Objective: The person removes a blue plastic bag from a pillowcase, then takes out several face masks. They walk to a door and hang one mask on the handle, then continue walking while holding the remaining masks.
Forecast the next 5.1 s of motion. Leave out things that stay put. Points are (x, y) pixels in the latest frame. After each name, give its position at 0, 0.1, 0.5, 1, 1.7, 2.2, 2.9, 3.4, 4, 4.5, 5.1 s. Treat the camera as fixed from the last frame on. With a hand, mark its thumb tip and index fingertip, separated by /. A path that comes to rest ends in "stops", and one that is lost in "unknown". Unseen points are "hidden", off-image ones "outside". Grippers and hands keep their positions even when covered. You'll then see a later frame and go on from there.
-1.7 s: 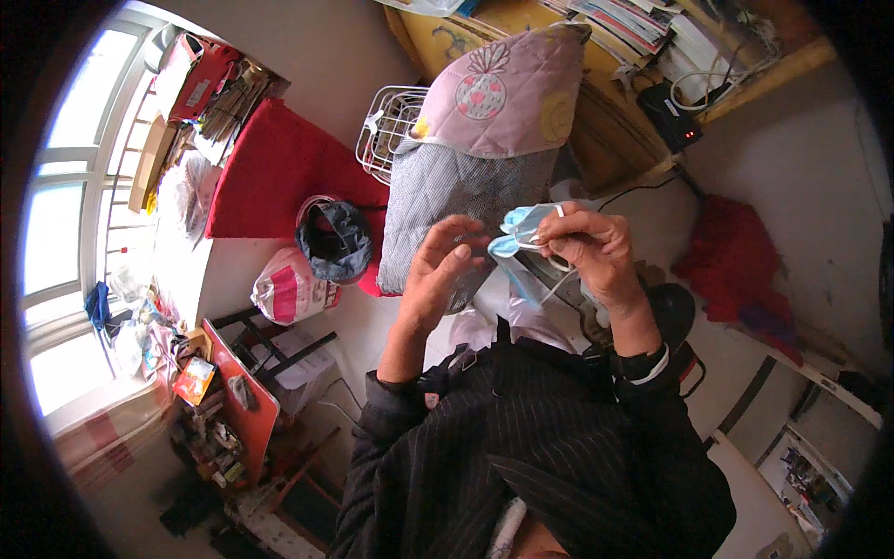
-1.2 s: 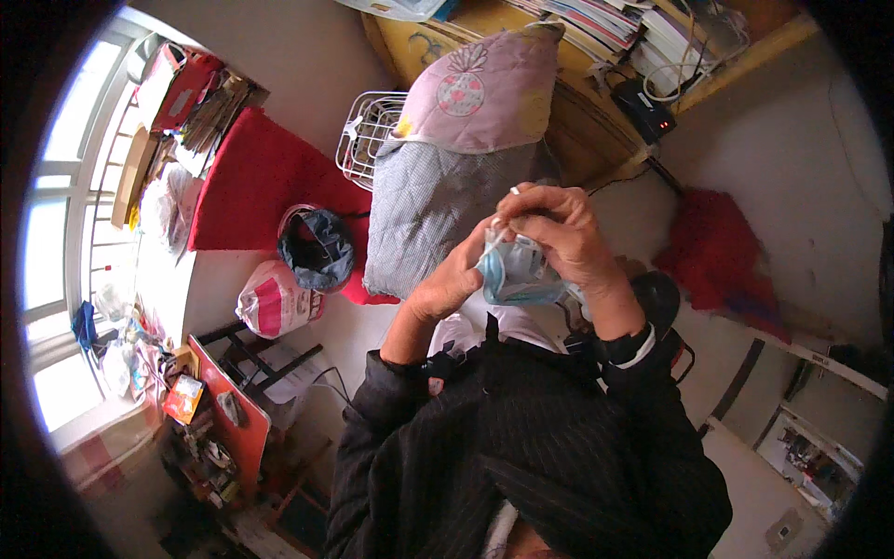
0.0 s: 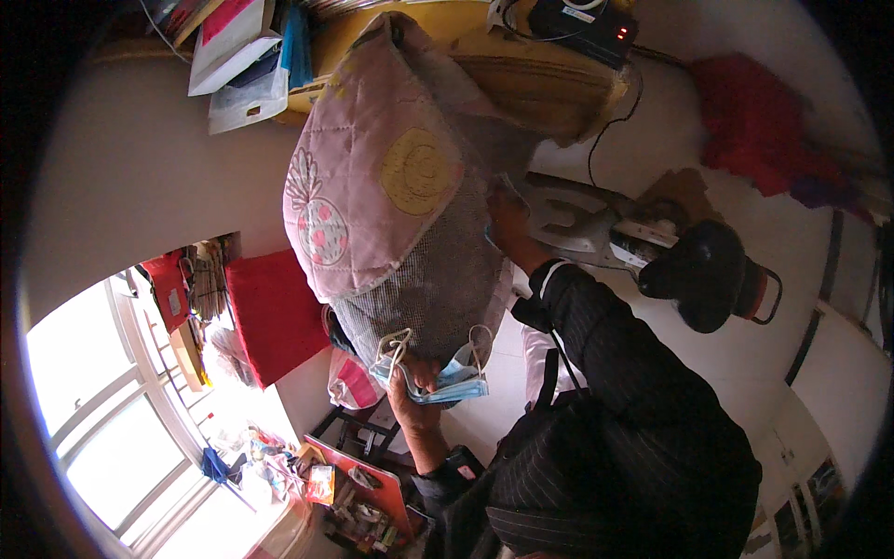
bunch of light blue face masks: (436, 380) (436, 382) (435, 378) (545, 323) (513, 311) (516, 319) (498, 324) (462, 320) (437, 368) (436, 397) (469, 400)
blue and clear plastic bag: hidden hidden hidden hidden (588, 265) (572, 289) (530, 346) (506, 337) (479, 334) (444, 336) (498, 353)
crumpled white tissue: hidden hidden hidden hidden hidden hidden hidden hidden hidden (487, 201) (500, 264)
pink and gray checked quilted cover: (405, 217) (405, 217) (404, 213) (420, 228) (424, 255) (402, 285) (396, 281) (407, 261) (426, 227) (432, 216) (412, 243)
left hand: (391, 370)/(401, 350) (389, 372)/(397, 352) (389, 372)/(399, 356) (544, 337)/(539, 280) (516, 317)/(511, 288) (541, 332)/(519, 289) (519, 326)/(504, 301) (479, 316)/(489, 310) (440, 351)/(455, 340) (389, 369)/(392, 335) (480, 397)/(487, 366)
right hand: (500, 220)/(494, 193) (498, 213)/(490, 189) (512, 208)/(517, 178) (543, 224)/(539, 199) (593, 236)/(585, 203) (570, 261)/(558, 219) (521, 307)/(507, 276) (564, 255)/(554, 210) (553, 182)/(550, 169) (555, 177)/(556, 171) (503, 279)/(492, 252)

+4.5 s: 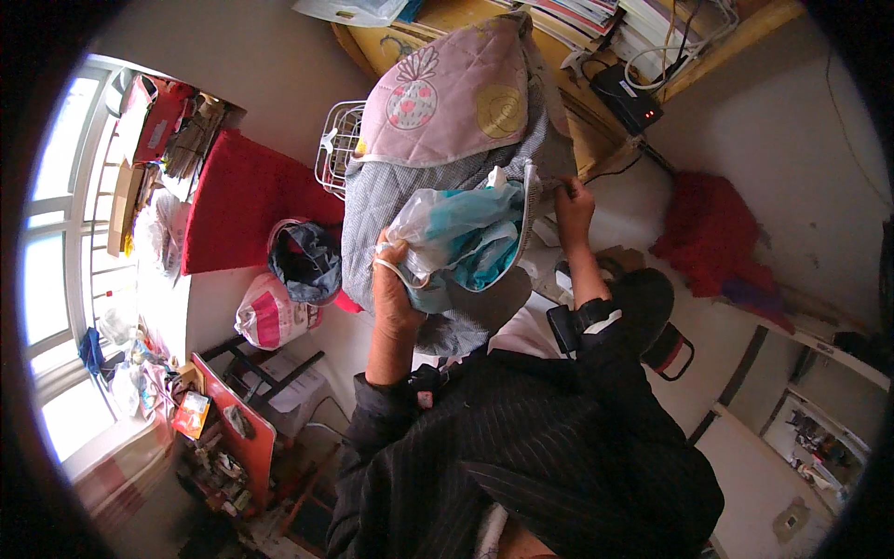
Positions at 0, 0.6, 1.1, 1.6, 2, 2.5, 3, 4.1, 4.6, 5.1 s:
bunch of light blue face masks: (422, 289) (456, 298) (458, 305) (445, 305) (448, 298) (430, 294) (444, 324) (328, 319) (333, 316) (352, 313)
blue and clear plastic bag: (458, 233) (501, 260) (510, 258) (489, 243) (505, 251) (495, 256) (514, 260) (376, 246) (380, 254) (393, 255)
crumpled white tissue: (496, 177) (511, 209) (528, 211) (542, 187) (538, 193) (528, 196) (529, 199) (502, 203) hidden hidden
pink and gray checked quilted cover: (450, 168) (447, 166) (447, 166) (447, 166) (447, 166) (447, 166) (447, 166) (447, 166) (420, 158) (424, 165)
left hand: (397, 241)/(407, 219) (471, 295)/(482, 273) (475, 302)/(480, 284) (427, 261)/(436, 248) (465, 289)/(469, 287) (447, 285)/(458, 282) (470, 319)/(467, 299) (301, 298)/(273, 285) (316, 295)/(287, 281) (328, 292)/(289, 277)
right hand: (557, 182)/(558, 180) (515, 214)/(515, 193) (538, 205)/(538, 197) (571, 182)/(575, 175) (558, 185)/(557, 177) (553, 189)/(549, 182) (540, 192)/(534, 182) (516, 204)/(521, 193) (475, 230)/(477, 211) (509, 221)/(519, 202)

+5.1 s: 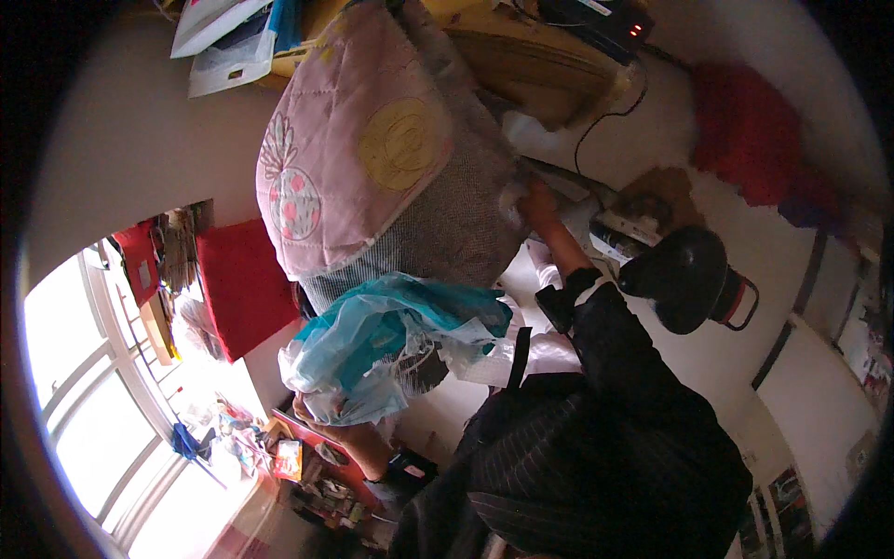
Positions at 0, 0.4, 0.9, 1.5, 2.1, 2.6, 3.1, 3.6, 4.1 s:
bunch of light blue face masks: (363, 400) (370, 399) (393, 396) (386, 436) (352, 418) (335, 415) (328, 416) (344, 412) (363, 415)
blue and clear plastic bag: (384, 324) (392, 321) (397, 320) (372, 341) (375, 398) (344, 390) (355, 395) (380, 366) (377, 311)
pink and gray checked quilted cover: (391, 189) (402, 189) (399, 201) (355, 180) stops
left hand: (331, 397)/(298, 387) (326, 406)/(305, 386) (340, 395)/(318, 381) (316, 432)/(307, 402) (289, 402)/(291, 392) (281, 406)/(283, 394) (281, 409)/(281, 391) (296, 399)/(301, 382) (321, 399)/(319, 371)
right hand: (517, 201)/(521, 174) (534, 182)/(524, 179) (544, 176)/(529, 170) (488, 334)/(490, 266) (485, 400)/(453, 367) (499, 363)/(480, 346) (642, 321)/(640, 289) (713, 207)/(685, 171) (527, 227)/(521, 188)

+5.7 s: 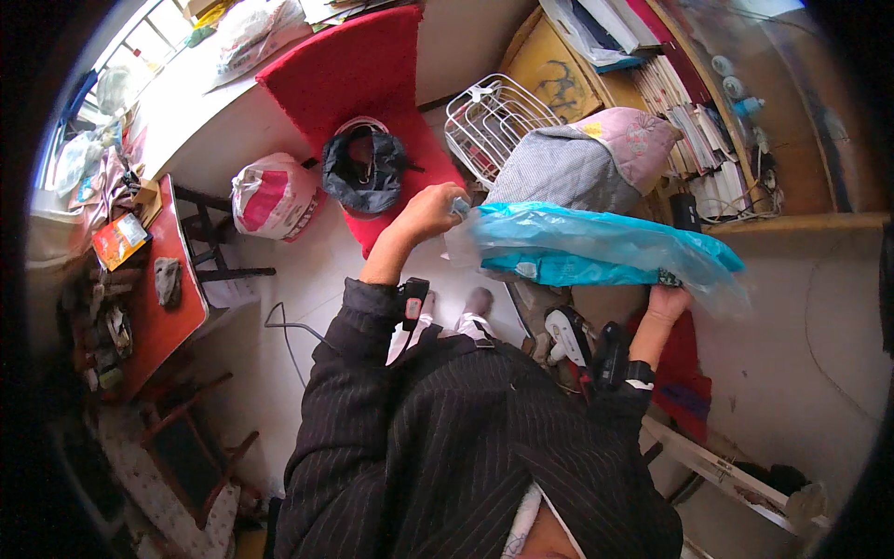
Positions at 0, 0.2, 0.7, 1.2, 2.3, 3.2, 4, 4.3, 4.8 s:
bunch of light blue face masks: (460, 210) (455, 210) (401, 215) (405, 243) (467, 208) (467, 213) (470, 242) (471, 223) (473, 178)
blue and clear plastic bag: (594, 249) (592, 243) (573, 234) (581, 220) (594, 161) (567, 224) (566, 238) (568, 225) (536, 217)
left hand: (455, 220)/(465, 201) (455, 216)/(463, 199) (416, 191)/(422, 187) (419, 217)/(422, 209) (493, 185)/(481, 192) (488, 168)/(496, 170) (507, 213)/(510, 219) (500, 199)/(487, 205) (490, 183)/(490, 186)
right hand: (696, 269)/(688, 252) (685, 269)/(680, 258) (680, 262)/(675, 252) (628, 247)/(639, 234) (622, 225)/(623, 205) (646, 220)/(639, 206) (637, 209)/(635, 198) (647, 209)/(644, 198) (609, 229)/(583, 215)

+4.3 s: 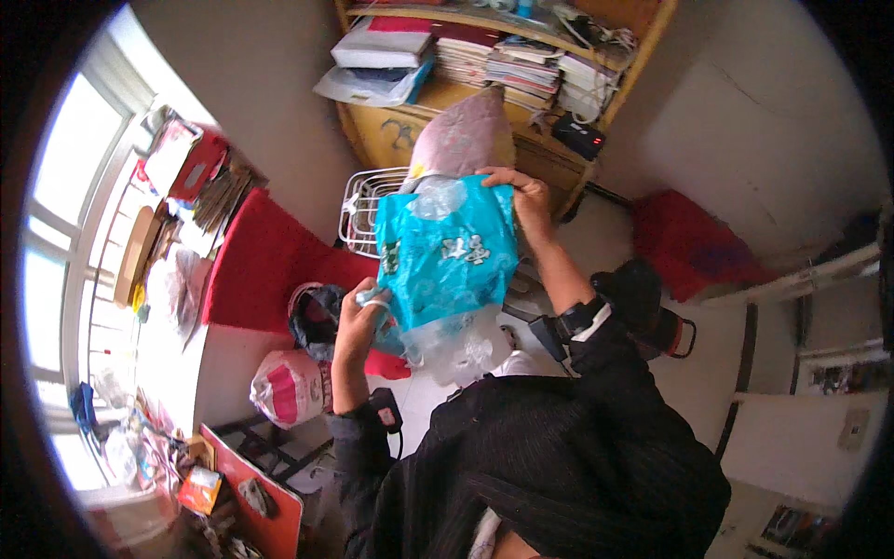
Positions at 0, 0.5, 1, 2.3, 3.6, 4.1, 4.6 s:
bunch of light blue face masks: (383, 327) (366, 292) (362, 291) (370, 316) (412, 336) (401, 351) (413, 347)
blue and clear plastic bag: (447, 266) (434, 274) (434, 268) (448, 292) (437, 265) (440, 270) (445, 280)
left hand: (386, 294)/(383, 305) (380, 285)/(383, 285) (371, 291)/(373, 286) (358, 271)/(366, 278) (398, 292)/(402, 290) (401, 304)/(405, 302) (392, 302)/(395, 277)
right hand: (499, 188)/(484, 186) (497, 226)/(479, 230) (502, 229)/(489, 214) (494, 258)/(490, 249) (478, 253)/(472, 242) stops

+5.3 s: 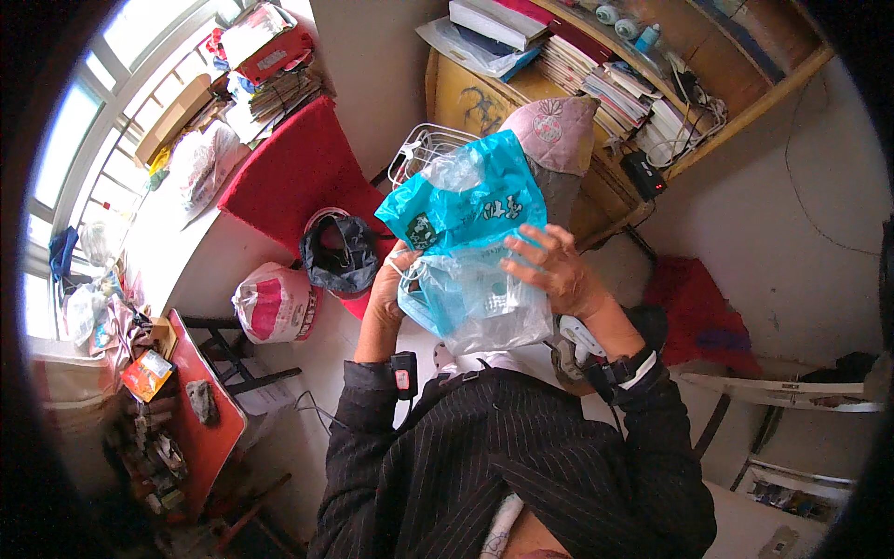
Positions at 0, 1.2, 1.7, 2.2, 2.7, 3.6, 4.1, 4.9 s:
bunch of light blue face masks: (419, 298) (410, 300) (432, 303) (429, 300) (419, 284) (417, 306) (418, 316) (443, 332)
blue and clear plastic bag: (472, 238) (486, 266) (493, 239) (480, 253) (493, 265) (484, 250) (481, 274) (520, 283)
left hand: (421, 250)/(427, 228) (415, 263)/(429, 251) (441, 259)/(439, 235) (463, 271)/(461, 254) (436, 254)/(431, 222) (434, 268)/(431, 236) (445, 287)/(446, 283) (456, 280)/(462, 269)
right hand: (522, 286)/(508, 265) (530, 279)/(521, 256) (515, 267)/(514, 254) (510, 270)/(517, 231) (520, 272)/(514, 242) (512, 274)/(510, 246) (506, 288)/(500, 251) (549, 268)/(543, 261)

